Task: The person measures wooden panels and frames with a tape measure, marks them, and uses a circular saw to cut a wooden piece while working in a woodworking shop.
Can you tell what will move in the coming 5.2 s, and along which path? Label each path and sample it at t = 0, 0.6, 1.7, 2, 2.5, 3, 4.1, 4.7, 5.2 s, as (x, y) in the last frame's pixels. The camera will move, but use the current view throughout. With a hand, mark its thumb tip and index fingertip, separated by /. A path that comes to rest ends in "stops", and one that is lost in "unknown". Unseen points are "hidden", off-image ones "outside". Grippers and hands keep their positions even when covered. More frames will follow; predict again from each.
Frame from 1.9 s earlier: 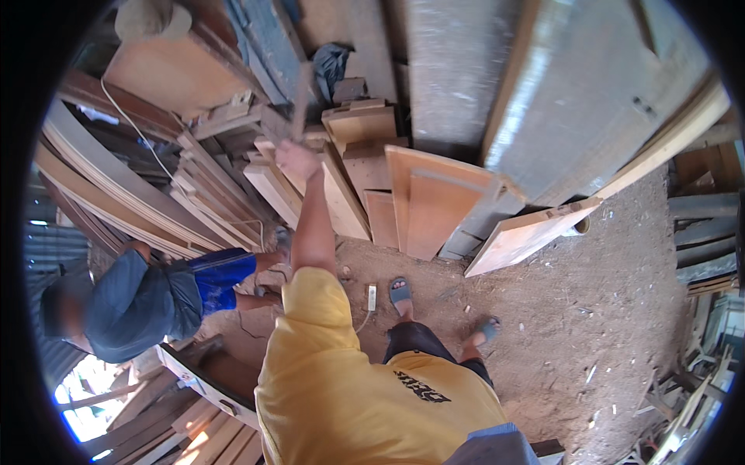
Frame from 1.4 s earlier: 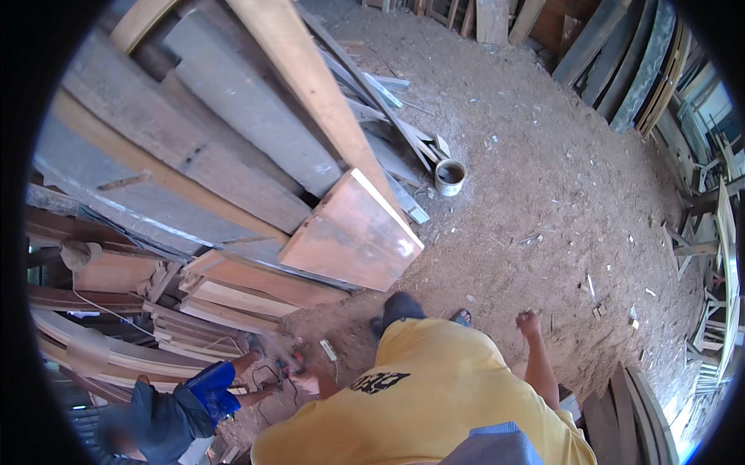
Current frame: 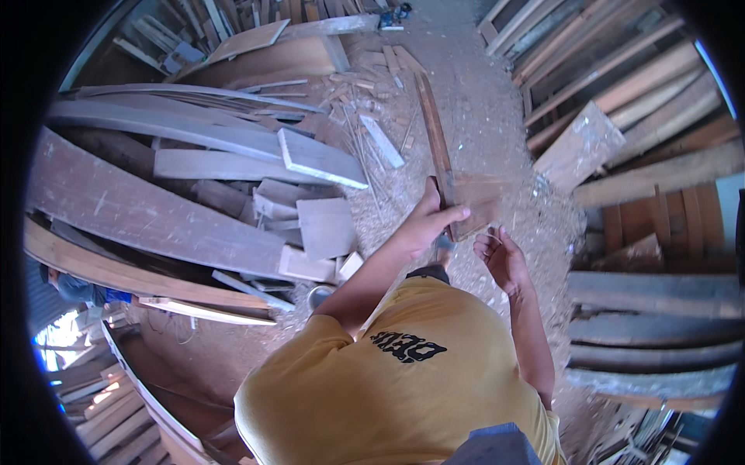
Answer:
wooden T-shaped saw guide: (460, 192) (534, 74) hidden hidden outside outside (233, 55) stops
left hand: (466, 207)/(457, 182) (545, 85)/(534, 68) outside (374, 26)/(365, 31) (341, 19)/(337, 23) (274, 34)/(267, 42) (255, 33)/(242, 42) (255, 36)/(244, 44) (250, 37)/(239, 44)
right hand: (504, 229)/(489, 231) (553, 101)/(535, 101) (510, 54)/(507, 55) (469, 26)/(467, 28) outside outside (239, 42)/(238, 45) (243, 45)/(244, 50) (236, 45)/(238, 49)

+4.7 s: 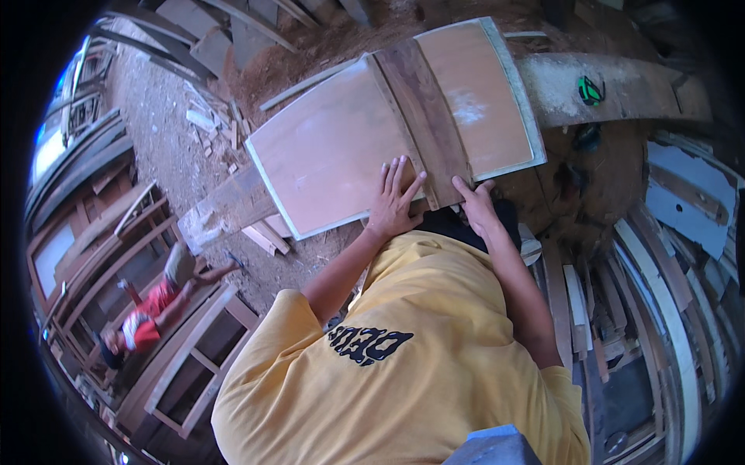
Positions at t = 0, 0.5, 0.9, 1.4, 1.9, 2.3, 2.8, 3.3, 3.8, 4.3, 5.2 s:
wooden T-shaped saw guide: (424, 120) (437, 117) (425, 123) (425, 126) (426, 128) (454, 121) (464, 121) (468, 120) (462, 115) (463, 119) (469, 121)
left hand: (422, 214)/(426, 172) (435, 208)/(439, 165) (420, 214)/(413, 172) unknown
right hand: (455, 177)/(474, 175) (485, 177)/(489, 173) (468, 191)/(473, 189) (517, 120)/(541, 101) (496, 94)/(531, 72) (495, 93)/(529, 72) (494, 92)/(528, 72) (495, 92)/(530, 71) (497, 94)/(529, 71) (527, 108)/(558, 99) (530, 193)/(538, 191)

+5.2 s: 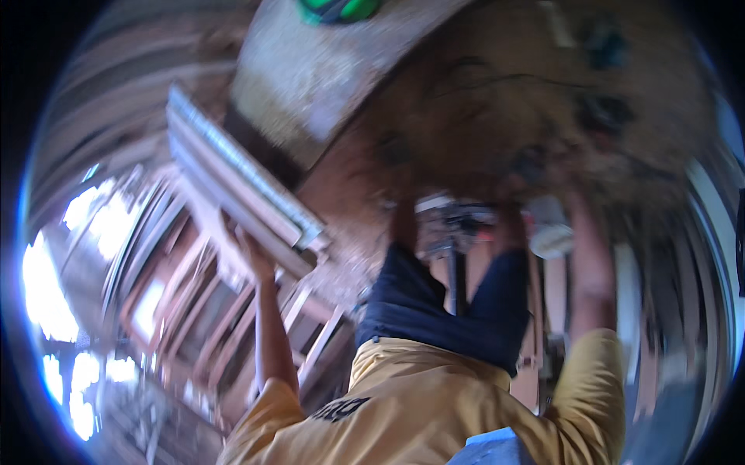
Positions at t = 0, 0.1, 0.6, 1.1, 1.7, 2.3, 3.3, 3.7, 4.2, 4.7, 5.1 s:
red circular saw: (603, 119) (606, 123) (619, 140) (530, 307) (290, 338) (276, 327) (279, 323) (280, 319) (290, 321) stops
left hand: (238, 228)/(233, 211) (239, 236)/(240, 222) (232, 205)/(217, 189) (258, 191)/(230, 171) (277, 194)/(233, 162) (273, 201)/(224, 167) unknown
right hand: (550, 160)/(564, 155) (563, 151)/(575, 144) (630, 142)/(638, 132) (568, 309)/(579, 292) (356, 346)/(359, 342) (331, 330)/(340, 329) (324, 331)/(332, 333) (327, 330)/(335, 332) (344, 337)/(350, 335) (338, 333)/(348, 335) (338, 334)/(346, 335)

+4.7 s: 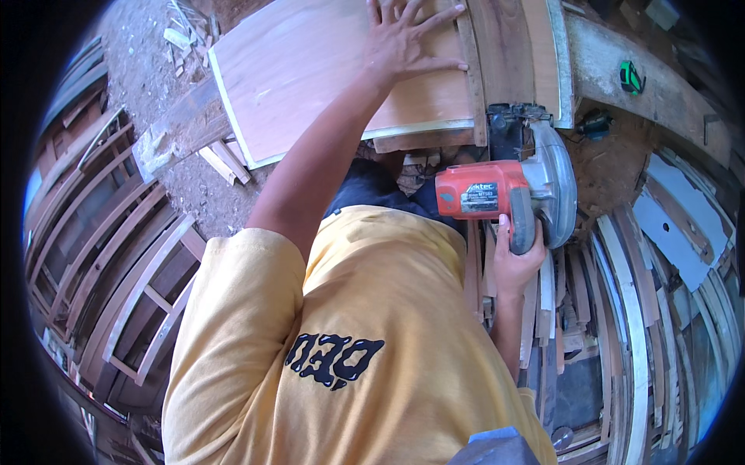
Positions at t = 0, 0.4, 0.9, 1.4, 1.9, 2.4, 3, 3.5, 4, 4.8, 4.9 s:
wooden T-shaped saw guide: (501, 58) (501, 58) (501, 58) (501, 61) (501, 61) (500, 60) (502, 63) (502, 60) (500, 50) (503, 44) (505, 44)
right hand: (505, 217)/(516, 219) (506, 217)/(515, 219) (501, 215)/(513, 211) (503, 215)/(513, 212) (503, 216)/(515, 210) (502, 214)/(513, 209) (502, 212)/(513, 210) (504, 209)/(515, 210) (504, 204)/(514, 202) stops

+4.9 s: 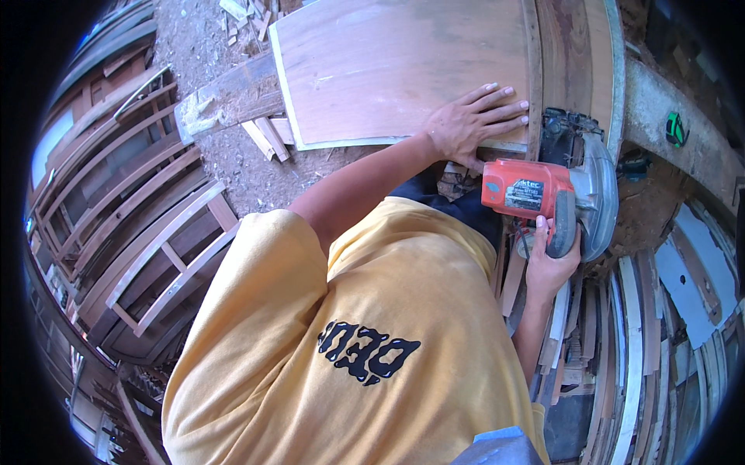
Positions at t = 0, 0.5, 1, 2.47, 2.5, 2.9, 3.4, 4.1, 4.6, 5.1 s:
wooden T-shaped saw guide: (561, 64) (560, 60) (561, 53) (564, 54) (564, 53) (561, 120) (560, 101) hidden hidden (567, 76)
red circular saw: (554, 189) (553, 187) (557, 174) (574, 95) (574, 94) (576, 68) (576, 42) (571, 7) outside outside
left hand: (486, 169)/(528, 119) (490, 169)/(526, 125) (495, 174)/(527, 131) (496, 177)/(532, 135) (496, 176)/(534, 134) stops
right hand: (543, 219)/(552, 217) (543, 216)/(552, 217) (547, 202)/(556, 206) (569, 121)/(581, 118) (569, 119)/(581, 117) (574, 89)/(587, 86) (575, 56)/(583, 57) (571, 15)/(584, 8) outside outside

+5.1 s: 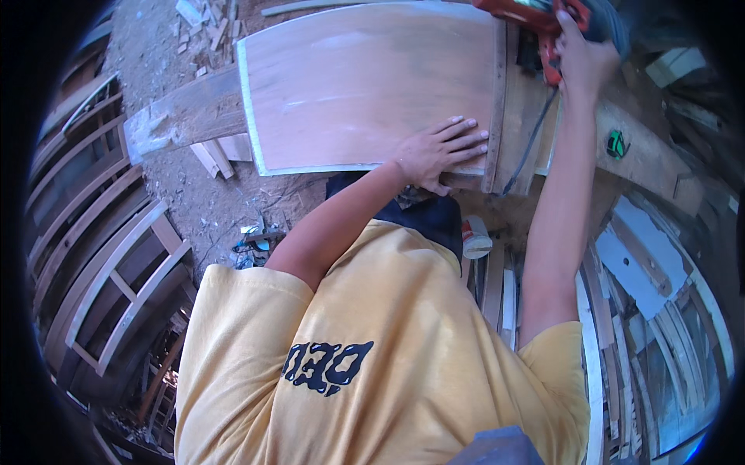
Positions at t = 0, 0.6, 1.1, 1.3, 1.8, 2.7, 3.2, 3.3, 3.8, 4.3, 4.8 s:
wooden T-shaped saw guide: (520, 110) (521, 115) (521, 115) (521, 115) (521, 115) (372, 89) (367, 105) stops
red circular saw: (556, 19) (581, 260) (542, 226) (533, 215) (524, 190) hidden hidden hidden hidden hidden hidden
narrow plywood offcut strip: hidden (549, 112) (549, 112) (549, 112) (549, 112) (559, 106) (610, 141) (614, 144) (573, 137) (474, 110) (290, 55)
left hand: (449, 189)/(487, 147) (442, 182)/(467, 137) (434, 101)/(412, 76) (399, 99)/(382, 80) (410, 100)/(391, 79) (339, 109)/(325, 89) (387, 117)/(376, 90) (435, 120)/(432, 89) (551, 142)/(544, 92) (461, 96)/(450, 71) (272, 60)/(280, 60)
right hand: (560, 8)/(583, 16) (578, 274)/(587, 273) (541, 223)/(546, 227) (533, 212)/(539, 215) (511, 192)/(517, 192) (543, 145)/(541, 144) (592, 183)/(585, 183) (594, 192)/(587, 191) (592, 188)/(572, 181) (551, 158)/(527, 157) (548, 141)/(532, 131)

